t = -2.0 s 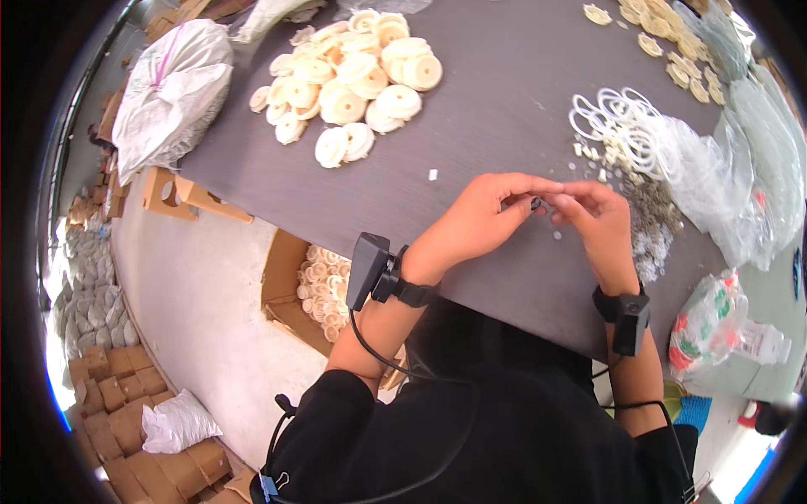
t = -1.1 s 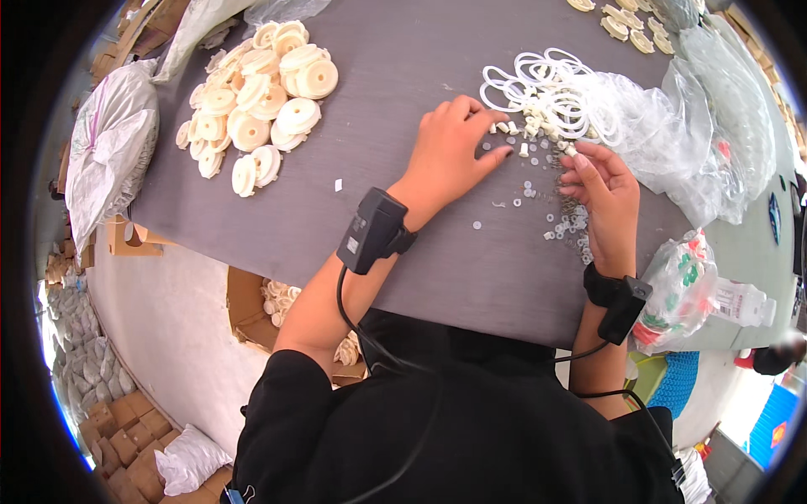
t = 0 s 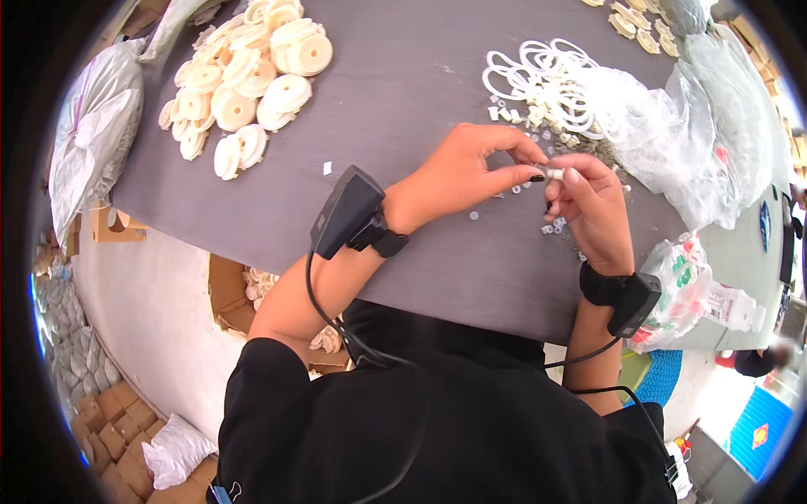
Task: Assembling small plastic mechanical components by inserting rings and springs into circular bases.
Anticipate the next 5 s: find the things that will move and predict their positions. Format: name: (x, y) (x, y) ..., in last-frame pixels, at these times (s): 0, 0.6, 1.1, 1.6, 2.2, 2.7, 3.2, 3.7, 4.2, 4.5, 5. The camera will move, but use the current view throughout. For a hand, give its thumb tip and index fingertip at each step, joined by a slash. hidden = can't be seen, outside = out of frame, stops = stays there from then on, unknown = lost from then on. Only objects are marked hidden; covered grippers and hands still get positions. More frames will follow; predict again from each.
cream circular plastic base: (294, 37) (294, 37) (294, 37) (294, 37) (298, 33) (451, 86) (517, 168) (517, 174) (531, 195) (528, 182) (518, 183)
small cream plastic plunger: (555, 174) (559, 177) (555, 177) (570, 177) (544, 174) (559, 178) (521, 183) (517, 189) (529, 202) (527, 188) (519, 185)
small metal coil spring: (542, 171) (548, 176) (543, 171) (557, 170) hidden hidden hidden (514, 182) (530, 193) (526, 181) (518, 179)
left hand: (531, 176)/(538, 162) (533, 185)/(540, 168) (533, 186)/(544, 164) (533, 172)/(546, 153) (328, 74)/(300, 39) (436, 103)/(437, 81) (476, 146)/(529, 192) (481, 154)/(518, 195) (493, 168)/(528, 204) (495, 172)/(508, 158) (512, 191)/(505, 168)
right hand: (566, 171)/(550, 164) (576, 174)/(564, 168) (570, 177)/(556, 166) (588, 172)/(573, 163) (556, 177)/(550, 167) (562, 189)/(557, 175) (530, 201)/(522, 185) (523, 188)/(536, 148) (522, 213)/(536, 172) (523, 197)/(535, 161) (519, 195)/(530, 161)

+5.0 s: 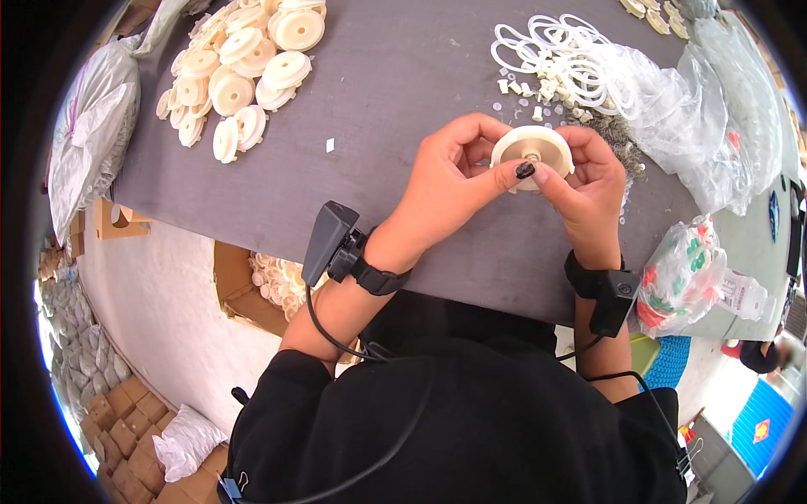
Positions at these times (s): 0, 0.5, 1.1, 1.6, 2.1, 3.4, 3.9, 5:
cream circular plastic base: (531, 157) (499, 132) (510, 138) (511, 138) (495, 139) (500, 138) (500, 150) (465, 180)
small cream plastic plunger: (532, 160) (515, 141) (518, 143) (515, 142) (511, 142) (517, 141) hidden hidden
small metal coil spring: (531, 154) (507, 132) hidden hidden hidden hidden hidden hidden
left hand: (525, 166)/(517, 142) (496, 131)/(498, 115) (517, 151)/(508, 121) (517, 153)/(511, 132) (501, 131)/(498, 120) (521, 151)/(512, 123) (516, 152)/(513, 134) (490, 150)/(511, 94)
right hand: (532, 171)/(542, 135) (524, 162)/(529, 134) (527, 154)/(522, 142) (525, 154)/(522, 141) (534, 154)/(544, 148) (527, 147)/(525, 135) (523, 150)/(537, 136) (566, 157)/(566, 149)

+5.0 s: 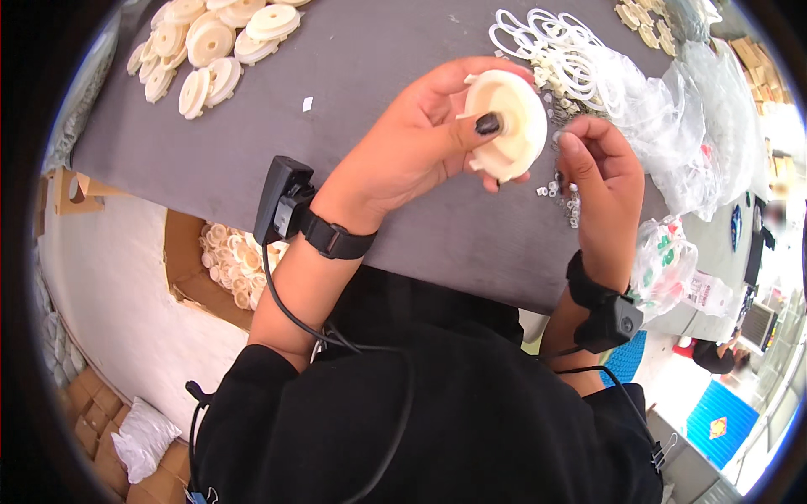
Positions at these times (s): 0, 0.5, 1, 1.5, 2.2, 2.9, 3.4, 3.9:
cream circular plastic base: (506, 125) (492, 149) (490, 156) (466, 146) hidden hidden hidden hidden
cream circular plastic base: (194, 93) (194, 93) (194, 93) (194, 93) (194, 93) (370, 130) (441, 163) (442, 165)
left hand: (496, 116)/(516, 69) (468, 148)/(502, 86) (467, 160)/(493, 92) (431, 151)/(458, 71) (205, 243)/(189, 221) (321, 104)/(377, 115) (447, 153)/(458, 140) (447, 166)/(458, 143)
right hand: (559, 139)/(559, 132) (538, 142)/(524, 135) (517, 170)/(511, 158) (508, 189)/(496, 153) (568, 137)/(544, 152) (567, 126)/(556, 127) (531, 111)/(535, 98) (577, 116)/(578, 109)

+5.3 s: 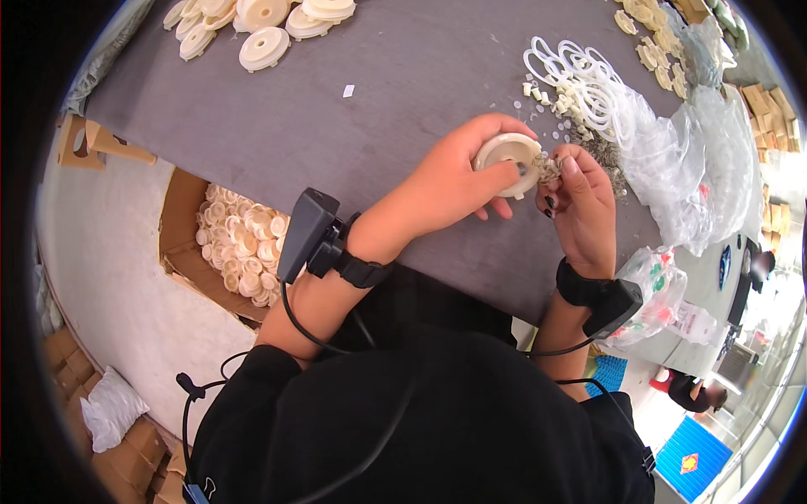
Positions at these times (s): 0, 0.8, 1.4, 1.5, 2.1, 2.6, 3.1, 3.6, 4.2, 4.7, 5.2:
cream circular plastic base: (508, 165) (486, 159) (485, 165) (485, 166) (485, 166) (485, 166) (485, 166) (485, 166) (444, 163) (492, 159) (492, 162)
small cream plastic plunger: (551, 166) (577, 169) (559, 167) (553, 163) (529, 164) (491, 203) (531, 188) (513, 208) (505, 151) (505, 170) (494, 168)
small metal coil spring: (542, 165) (571, 168) (548, 165) (529, 172) (441, 206) (480, 197) (497, 200) hidden hidden hidden (489, 162)
small metal coil spring: hidden hidden (534, 159) (534, 144) (478, 120) stops
left hand: (522, 172)/(530, 145) (499, 179)/(496, 149) (540, 173)/(524, 170) (539, 155)/(524, 160) (462, 148)/(447, 120) (462, 207)/(464, 191) (477, 214)/(482, 193) (490, 214)/(496, 198) (426, 163)/(438, 126) (478, 159)/(479, 123) (496, 178)/(494, 147)
right hand: (569, 157)/(553, 159) (591, 162)/(579, 163) (569, 164)/(555, 163) (561, 168)/(554, 162) (532, 171)/(526, 157) (505, 202)/(486, 194) (542, 197)/(522, 184) (521, 202)/(501, 189) (520, 158)/(509, 151) (515, 186)/(507, 173) (505, 176)/(500, 167)

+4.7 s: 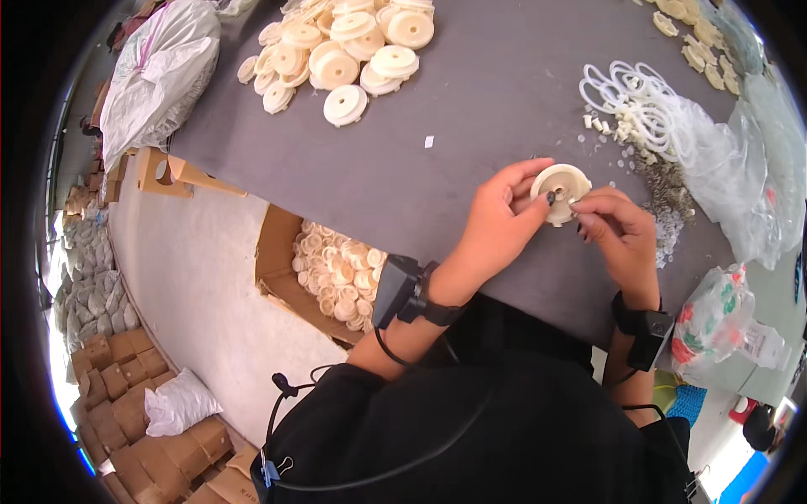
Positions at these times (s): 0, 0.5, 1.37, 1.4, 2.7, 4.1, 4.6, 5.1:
cream circular plastic base: (560, 194) (559, 197) (538, 187) (540, 189) (554, 258) (532, 281) (532, 276) (533, 289)
small cream plastic plunger: (570, 205) (561, 203) hidden hidden hidden (553, 259) (553, 256) (554, 270)
small translucent plastic washer: hidden hidden hidden hidden (648, 215) (559, 265) (557, 257) (554, 269)
left hand: (545, 196)/(544, 160) (562, 214)/(559, 183) (541, 189)/(538, 167) (541, 190)/(538, 166) (540, 266)/(567, 220) (531, 269)/(542, 235) (526, 270)/(536, 233) (527, 282)/(537, 267)
right hand: (581, 220)/(572, 208) (571, 210)/(566, 201) (667, 225)/(667, 218) (665, 226)/(666, 219) (648, 221)/(651, 212) (561, 272)/(571, 263) (576, 278)/(567, 264) (560, 281)/(561, 267)

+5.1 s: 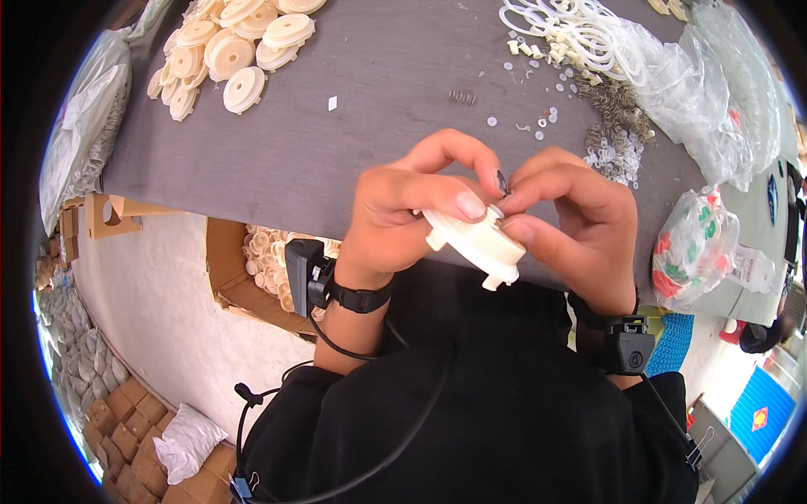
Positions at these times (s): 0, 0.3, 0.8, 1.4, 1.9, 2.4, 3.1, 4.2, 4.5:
cream circular plastic base: (474, 241) (480, 240) (485, 243) (471, 238) (398, 211) (299, 185) hidden hidden hidden
small metal coil spring: (463, 97) (463, 97) (463, 97) (463, 97) (463, 97) (463, 97) (463, 97) (556, 171) (562, 197)
left hand: (465, 233)/(469, 211) (461, 228)/(476, 215) (469, 236)/(485, 221) (454, 225)/(468, 190) (370, 170)/(385, 149) (280, 194)/(281, 143) (279, 269)/(269, 255) (552, 187)/(555, 157) (555, 220)/(573, 175)
right hand: (506, 224)/(505, 208) (506, 218)/(510, 201) (504, 215)/(509, 198) (498, 226)/(504, 208) (492, 194)/(489, 180) (507, 224)/(506, 197) (466, 229)/(463, 219) (573, 186)/(569, 162) (570, 200)/(560, 175)

